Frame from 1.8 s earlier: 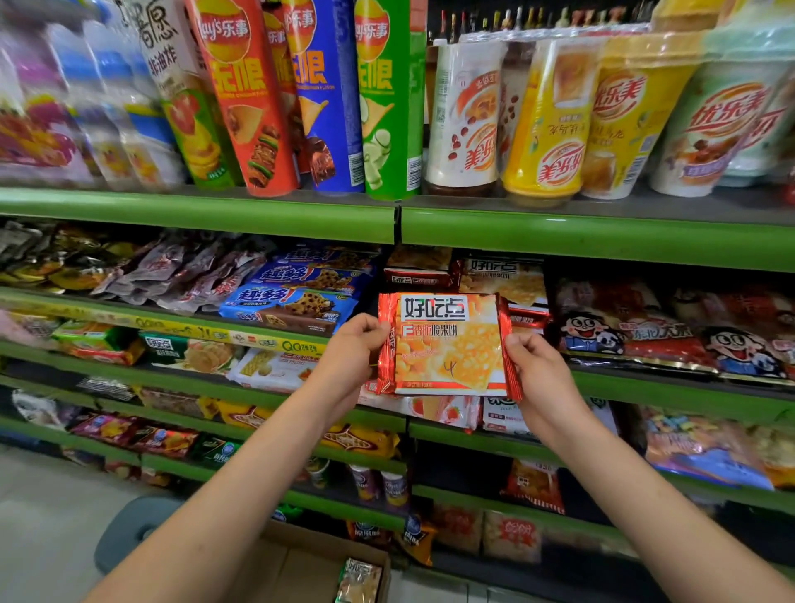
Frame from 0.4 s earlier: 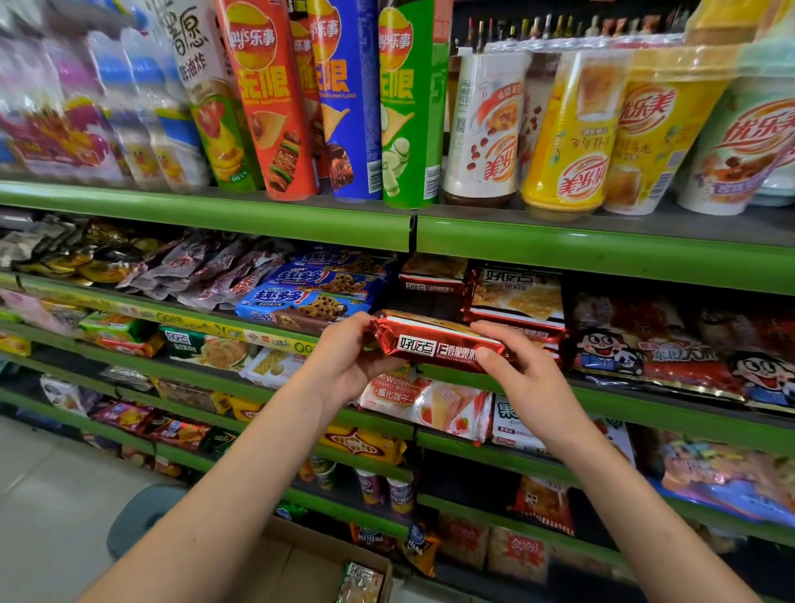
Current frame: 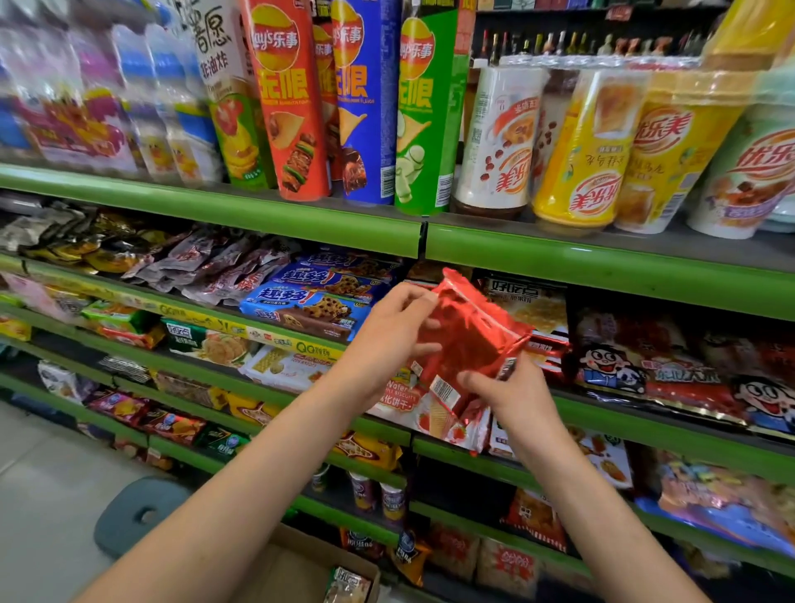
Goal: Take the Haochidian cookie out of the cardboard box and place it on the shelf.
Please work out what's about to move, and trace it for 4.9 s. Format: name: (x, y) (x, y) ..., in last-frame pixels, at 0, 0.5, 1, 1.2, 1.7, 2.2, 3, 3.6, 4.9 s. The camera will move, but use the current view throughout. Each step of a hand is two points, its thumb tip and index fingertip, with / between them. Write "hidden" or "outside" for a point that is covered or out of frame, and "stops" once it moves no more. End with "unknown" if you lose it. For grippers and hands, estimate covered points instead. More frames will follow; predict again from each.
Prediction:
red Haochidian cookie pack: (470, 342) (469, 351) (468, 349) (457, 360) (462, 365) (447, 365) (418, 351) (391, 329) (436, 279)
left hand: (430, 296)/(436, 308) (405, 326)/(409, 317) (404, 327)/(408, 320) (398, 348)/(403, 332) (434, 395)/(439, 402) (425, 400)/(435, 396) (375, 337)/(411, 352) (378, 317)/(394, 321) (447, 283)/(456, 261)
right hand: (456, 373)/(471, 348) (474, 378)/(462, 355) (472, 385)/(463, 360) (475, 380)/(461, 363) (472, 328)/(460, 313) (458, 320)/(448, 307) (431, 391)/(413, 335) (427, 347)/(444, 327) (492, 366)/(481, 358)

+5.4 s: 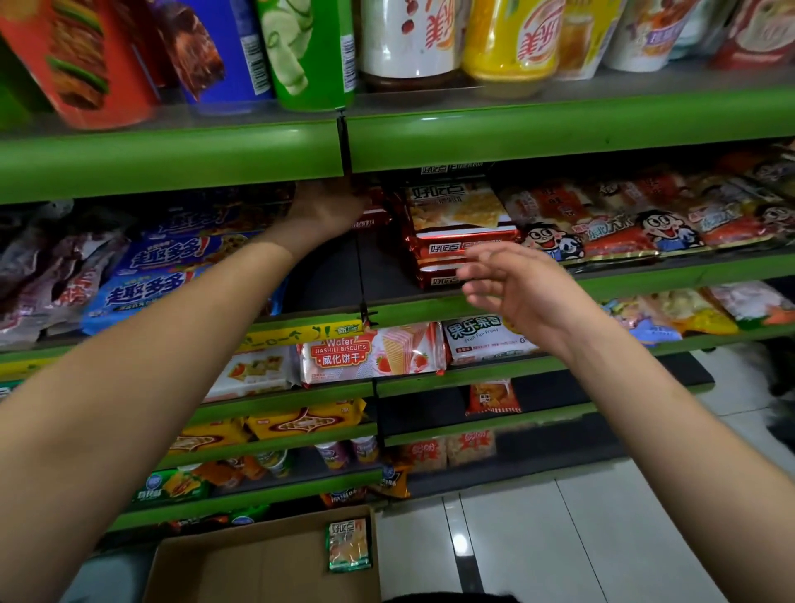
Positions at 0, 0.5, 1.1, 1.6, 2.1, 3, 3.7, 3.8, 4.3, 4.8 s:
red Haochidian cookie pack: (366, 201) (351, 197) stops
red Haochidian cookie pack: (455, 209) (460, 206) (429, 244) (394, 310) (353, 327) (360, 344) (362, 341) (365, 342) (370, 339) (304, 310)
stack of red Haochidian cookie packs: (447, 259) (453, 261) (452, 299) (475, 284) (480, 295) (482, 305) (480, 305) (480, 305) (483, 304) (522, 259)
left hand: (369, 193)/(365, 184) (438, 209)/(444, 231) (425, 257)/(417, 261) (384, 316)/(360, 295) (331, 330)/(320, 311) (281, 335)/(320, 324) (284, 331)/(320, 323) (285, 331)/(321, 319) (289, 326)/(327, 317) (327, 331)/(356, 316)
right hand: (478, 259)/(464, 256) (481, 222)/(494, 231) (499, 233)/(496, 222) (497, 282)/(483, 257) (531, 288)/(506, 273) (552, 277)/(510, 283) (549, 274)/(512, 283) (549, 274)/(513, 282) (553, 272)/(515, 280) (509, 289)/(477, 294)

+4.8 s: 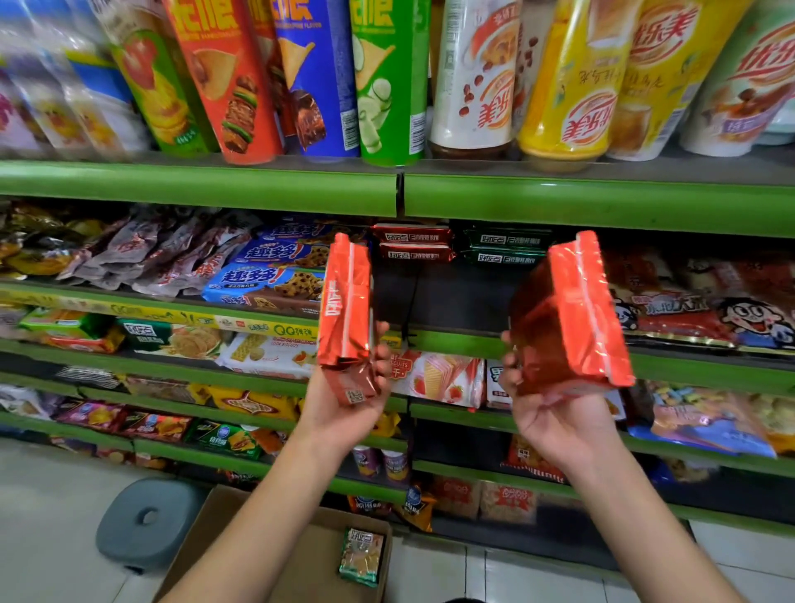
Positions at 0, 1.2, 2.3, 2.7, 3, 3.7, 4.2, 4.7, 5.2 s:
red Haochidian cookie pack: (347, 317) (393, 341) (430, 274) (413, 260) (409, 249) (411, 254) (404, 250) stops
stack of red Haochidian cookie packs: (569, 318) (480, 346) (429, 244) (408, 300) (401, 295) stops
left hand: (361, 338)/(390, 333) (360, 327)/(382, 332) (405, 286)/(390, 259) (384, 250)/(380, 252) (388, 251)/(379, 254) (380, 298)/(385, 239) (350, 298)/(345, 295) (282, 531)/(285, 527) (324, 589)/(328, 588)
right hand: (536, 342)/(503, 340) (490, 336)/(481, 330) (446, 316)/(455, 270) (425, 272)/(435, 274) (416, 262)/(448, 252) (415, 304)/(430, 241) (434, 307)/(439, 302) (338, 489)/(336, 493) (349, 551)/(348, 551)

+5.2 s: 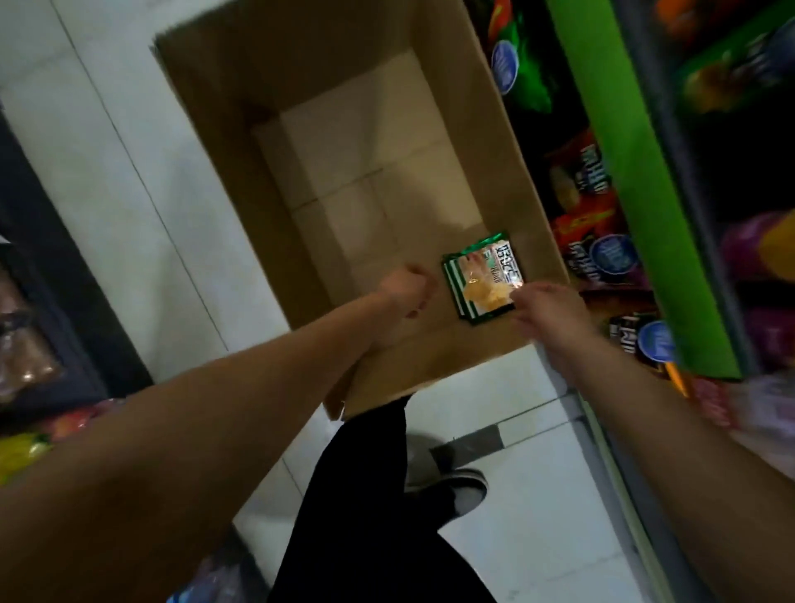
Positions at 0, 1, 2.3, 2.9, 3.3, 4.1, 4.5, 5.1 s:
green Haochidian cookie pack: (488, 276) (467, 263) (467, 242) hidden hidden hidden hidden hidden
green Haochidian cookie pack: (461, 292) (448, 286) (438, 296) hidden hidden hidden hidden hidden
green Haochidian cookie pack: (452, 296) (438, 293) (426, 306) hidden hidden hidden hidden hidden
left hand: (433, 287)/(437, 290) (458, 248)/(450, 263) (423, 244)/(425, 236) unknown
right hand: (509, 293)/(509, 293) (477, 261)/(460, 270) (475, 257)/(467, 255) unknown

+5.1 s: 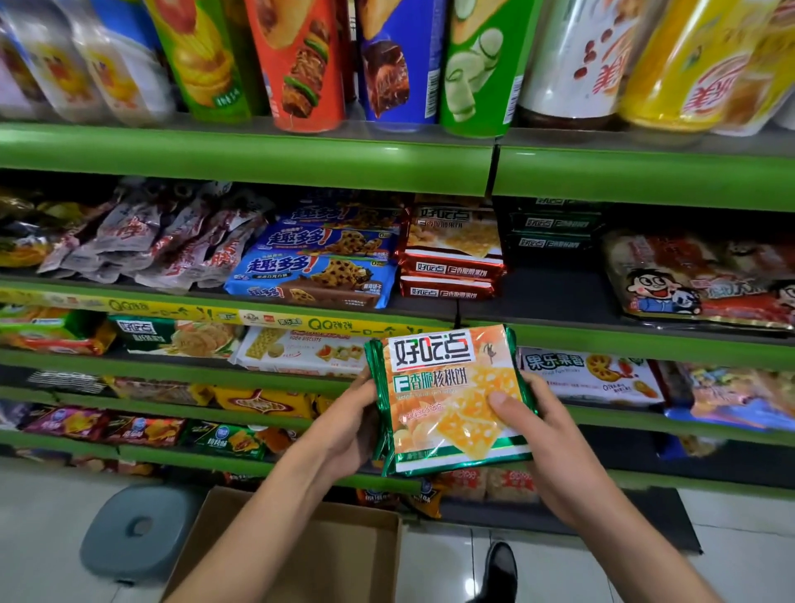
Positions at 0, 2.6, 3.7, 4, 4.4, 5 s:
green Haochidian cookie pack: (450, 398) (575, 366) (582, 275) (560, 270) (553, 259) (558, 264)
green Haochidian cookie pack: (375, 404) (414, 386) (427, 371) (437, 359) (443, 354) (454, 371)
left hand: (401, 385)/(412, 376) (381, 380)/(384, 350) (389, 368)/(406, 351) (398, 356)/(412, 340) (405, 349)/(419, 335) (426, 354)/(417, 333)
right hand: (488, 398)/(489, 374) (519, 371)/(482, 374) (629, 263)/(619, 260) (566, 277)/(573, 251) (551, 297)/(532, 261) (476, 385)/(477, 366)

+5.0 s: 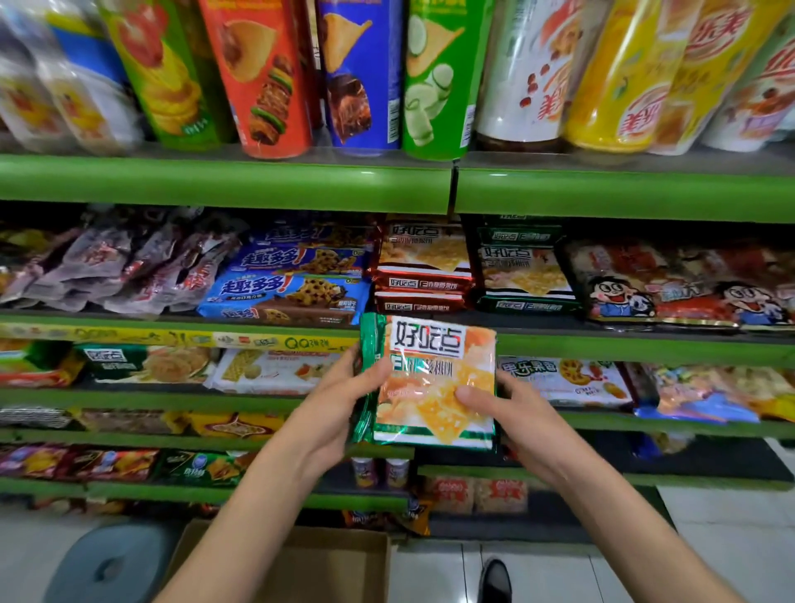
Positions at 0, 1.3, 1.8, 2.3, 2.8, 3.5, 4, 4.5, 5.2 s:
green Haochidian cookie pack: (429, 382) (368, 383) (371, 385) (367, 386) (349, 385) (321, 382) (402, 366) (483, 371) (552, 299)
green Haochidian cookie pack: hidden (499, 385) (500, 388) (511, 386) (522, 384) (540, 379) (520, 379) (485, 440) (549, 354)
left hand: (400, 366)/(392, 347) (303, 348)/(346, 349) (314, 352)/(348, 348) (317, 362)/(352, 358) unknown
right hand: (449, 394)/(452, 376) (550, 358)/(513, 359) (554, 358)/(515, 360) (562, 365)/(525, 366) unknown

